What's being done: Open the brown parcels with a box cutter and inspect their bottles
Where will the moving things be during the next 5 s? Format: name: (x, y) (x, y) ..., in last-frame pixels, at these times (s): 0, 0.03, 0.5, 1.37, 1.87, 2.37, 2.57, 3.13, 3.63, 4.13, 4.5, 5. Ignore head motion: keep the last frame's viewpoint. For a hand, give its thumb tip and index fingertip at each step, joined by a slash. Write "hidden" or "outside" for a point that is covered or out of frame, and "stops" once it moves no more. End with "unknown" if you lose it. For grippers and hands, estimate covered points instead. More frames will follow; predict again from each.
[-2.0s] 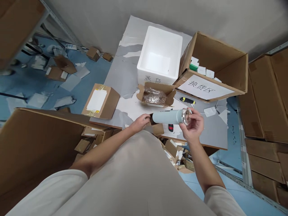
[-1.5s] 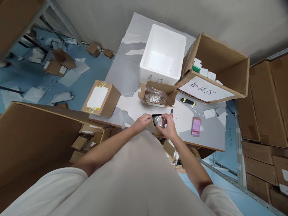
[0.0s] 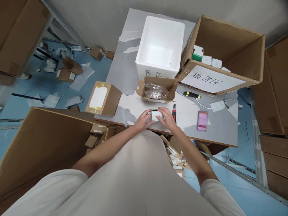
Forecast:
green and white product box: (156, 116) (156, 116) (156, 114) outside (244, 60) (227, 68) stops
brown mailer box with bubble wrap: (157, 91) (157, 91) (157, 91) (157, 91) (157, 91) (157, 91) (157, 91) (154, 96) (189, 157) (189, 187) hidden hidden
left hand: (154, 122)/(154, 116) (154, 122)/(154, 115) (154, 123)/(155, 113) (148, 101)/(153, 99) (147, 102)/(152, 100) (149, 101)/(152, 98) (146, 101)/(147, 96) (143, 107)/(140, 97) (177, 149)/(186, 139) (171, 134)/(174, 130) (139, 116)/(138, 110) (88, 111)/(95, 110)
right hand: (157, 117)/(157, 109) (157, 116)/(156, 110) (157, 119)/(156, 112) outside unknown

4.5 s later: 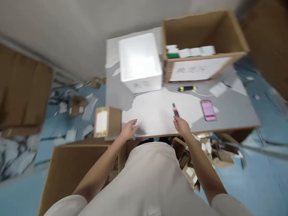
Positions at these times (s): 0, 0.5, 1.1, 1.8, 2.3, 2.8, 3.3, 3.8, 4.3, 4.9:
brown parcel with yellowish tape: (108, 122) (100, 123) (140, 116) (149, 116) stops
left hand: (138, 127)/(136, 121) (93, 138)/(100, 134) (126, 121)/(126, 116) (139, 126)/(138, 119) (137, 123)/(138, 118) (139, 131)/(139, 122) (137, 122)/(137, 121) (137, 124)/(136, 117) (137, 124)/(136, 118) (141, 127)/(136, 117)
right hand: (173, 122)/(170, 117) (102, 116)/(106, 106) (154, 125)/(157, 119) (161, 125)/(163, 119) (163, 121)/(164, 115) (165, 127)/(165, 119) (164, 117)/(163, 119) (166, 119)/(165, 115) (162, 122)/(164, 114) (166, 120)/(165, 114)

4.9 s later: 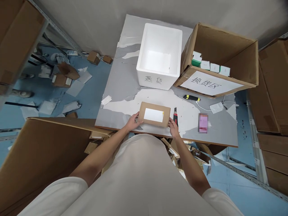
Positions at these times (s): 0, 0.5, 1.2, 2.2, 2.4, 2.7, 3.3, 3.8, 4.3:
red and black box cutter: (176, 118) (176, 118) (176, 116) (154, 115) (161, 117) (183, 119) (188, 124) (187, 124) (186, 123)
left hand: (143, 122)/(139, 112) (142, 121)/(140, 111) (143, 120)/(142, 113) (146, 121)/(149, 118) (146, 120)/(149, 117) (147, 120)/(149, 117) (155, 124)/(154, 106) (155, 124)/(154, 105) (155, 122)/(155, 104)
right hand: (168, 123)/(168, 117) (167, 123)/(170, 116) (174, 122)/(178, 116) (162, 115)/(150, 112) (170, 117)/(159, 113) (191, 122)/(176, 117) (182, 127)/(181, 119) (181, 127)/(180, 120) (180, 127)/(178, 119)

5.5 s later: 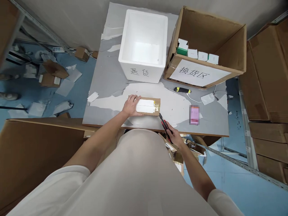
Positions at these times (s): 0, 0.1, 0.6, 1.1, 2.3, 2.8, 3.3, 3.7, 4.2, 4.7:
brown parcel with yellowish tape: (146, 106) (147, 106) (144, 104) (145, 105) (145, 108) (146, 109) (145, 109) (145, 109) (143, 108) (142, 112)
red and black box cutter: (165, 126) (167, 126) (156, 114) (158, 124) (164, 116) (165, 116) (166, 121) (174, 121) (164, 110) (162, 115)
left hand: (143, 115)/(141, 97) (143, 115)/(141, 97) (140, 114)/(134, 104) (141, 103)/(137, 91) (145, 118)/(142, 99) (145, 118)/(142, 100) (144, 116)/(141, 100) (145, 118)/(141, 100) (129, 114)/(128, 110) (125, 114)/(129, 110)
right hand: (167, 130)/(166, 122) (169, 130)/(168, 123) (157, 117)/(156, 113) (158, 125)/(158, 122) (165, 119)/(166, 112) (166, 118)/(165, 111) (169, 127)/(165, 118) (172, 126)/(174, 118) (162, 113)/(162, 111) (159, 118)/(161, 116)

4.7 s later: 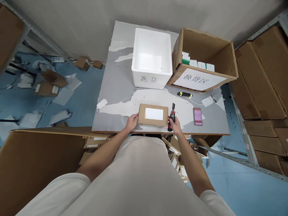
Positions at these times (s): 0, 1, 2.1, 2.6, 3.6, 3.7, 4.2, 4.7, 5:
brown parcel with yellowish tape: (153, 115) (153, 108) (154, 107) stops
red and black box cutter: (171, 117) hidden (167, 109) (181, 114) (174, 114) (174, 114) (177, 117) (179, 116) (164, 110)
left hand: (137, 118)/(139, 114) (146, 115)/(145, 109) (145, 114)/(149, 113) (150, 116)/(149, 109) (149, 116)/(149, 98) (149, 116)/(149, 98) (150, 113)/(149, 99) (153, 113)/(146, 97) (149, 117)/(146, 108)

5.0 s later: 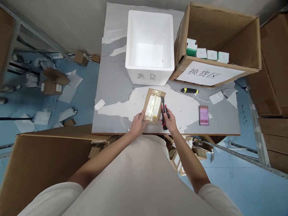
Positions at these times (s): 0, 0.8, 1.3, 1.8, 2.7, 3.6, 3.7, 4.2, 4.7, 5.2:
brown parcel with yellowish tape: (153, 106) (151, 106) (150, 111) (151, 111) (151, 111) (148, 111) (148, 111) (147, 111) (148, 107) (149, 111)
red and black box cutter: (164, 112) (170, 118) (172, 110) (170, 114) (168, 122) (173, 115) (173, 115) (169, 121) stops
left hand: (148, 120)/(145, 110) (147, 102)/(139, 96) (143, 114)/(137, 100) (147, 121)/(143, 101) (147, 121)/(143, 101) (145, 121)/(149, 115) (144, 121)/(149, 116) (145, 121)/(149, 117) (141, 123)/(138, 103) (135, 116)/(136, 103)
right hand: (164, 113)/(165, 107) (171, 117)/(169, 117) (172, 113)/(171, 111) (172, 121)/(174, 114) (172, 130)/(173, 122) (173, 120)/(177, 114) (172, 118)/(177, 112) (156, 108)/(154, 103) (157, 100)/(157, 94) (160, 125)/(157, 127)

